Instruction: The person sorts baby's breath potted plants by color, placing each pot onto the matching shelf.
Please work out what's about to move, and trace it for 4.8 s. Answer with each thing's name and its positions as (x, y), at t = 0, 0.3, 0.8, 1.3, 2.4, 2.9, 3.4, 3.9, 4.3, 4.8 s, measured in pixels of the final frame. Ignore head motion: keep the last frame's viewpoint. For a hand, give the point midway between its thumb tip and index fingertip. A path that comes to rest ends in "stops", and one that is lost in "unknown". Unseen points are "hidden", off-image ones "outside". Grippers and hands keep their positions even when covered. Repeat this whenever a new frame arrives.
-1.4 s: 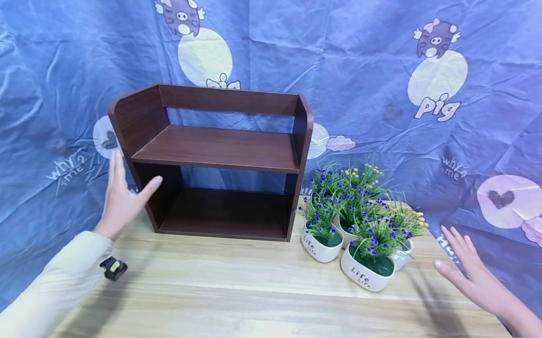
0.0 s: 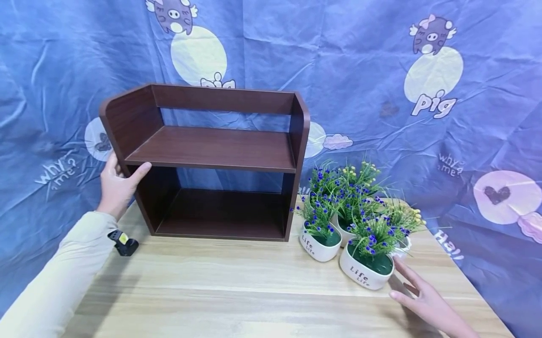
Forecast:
purple baby's breath plant in white oval pot: (368, 256) (368, 256) (367, 258) (367, 259) (340, 261) (296, 249) (253, 222) (234, 173) (239, 138) (244, 129)
right hand: (401, 276) (395, 273) (390, 272) (390, 273) (363, 274) (318, 257) (276, 230) (255, 185) (253, 147) (256, 135)

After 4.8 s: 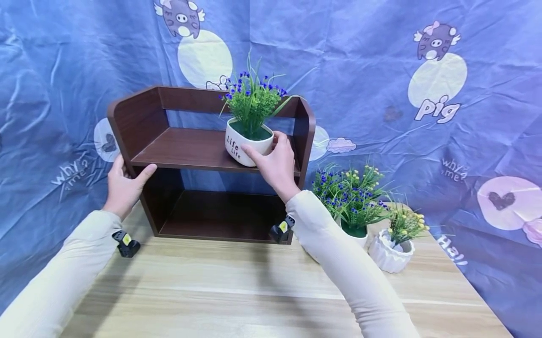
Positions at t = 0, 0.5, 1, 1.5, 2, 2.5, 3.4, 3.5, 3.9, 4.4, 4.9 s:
purple baby's breath plant in white oval pot: (250, 131) (251, 130) (239, 129) (223, 126) (209, 122) (194, 120) (175, 121) (172, 121) (167, 121) stops
right hand: (261, 137) (264, 138) (251, 145) (232, 149) (218, 146) (205, 145) (189, 141) (186, 143) (182, 144) stops

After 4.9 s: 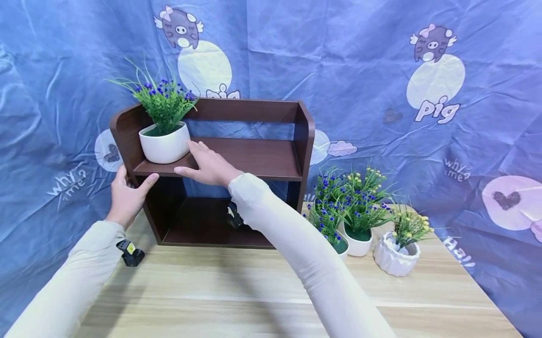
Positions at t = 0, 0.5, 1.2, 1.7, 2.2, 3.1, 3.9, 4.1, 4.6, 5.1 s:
purple baby's breath plant in white oval pot: (329, 236) (329, 236) (329, 236) (329, 236) (329, 236) (327, 241) (324, 242) (324, 241) (325, 246) (315, 254)
right hand: (183, 153) (190, 171) (244, 220) (301, 249) (350, 262) (347, 251) (341, 252) (340, 251) (340, 254) (333, 265)

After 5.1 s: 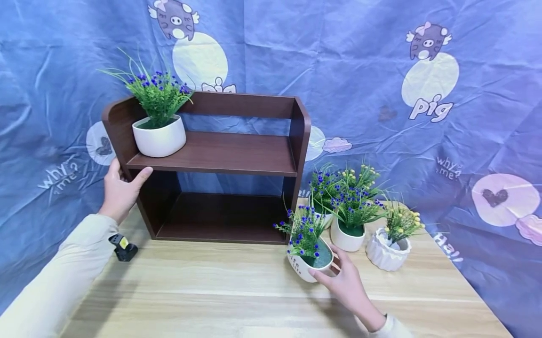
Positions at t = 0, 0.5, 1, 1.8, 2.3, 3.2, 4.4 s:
purple baby's breath plant in white oval pot: (309, 250) (287, 250) (268, 225) (246, 160) (239, 140) (232, 132) (213, 128)
right hand: (326, 260) (303, 259) (285, 234) (263, 167) (252, 145) (244, 135) (229, 143)

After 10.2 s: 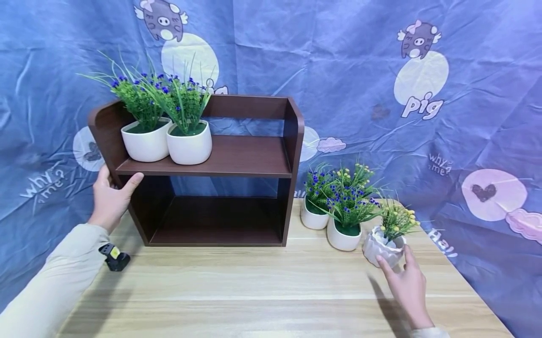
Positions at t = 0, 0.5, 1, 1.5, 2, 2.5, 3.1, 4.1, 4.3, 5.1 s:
yellow baby's breath plant in white ribbed pot: (386, 240) (387, 240) (388, 240) (387, 242) (377, 251) (356, 257) (309, 251) (247, 242) (241, 236) (225, 218)
right hand: (403, 252) (403, 249) (399, 250) (399, 252) (390, 262) (367, 268) (317, 258) (255, 246) (248, 243) (230, 225)

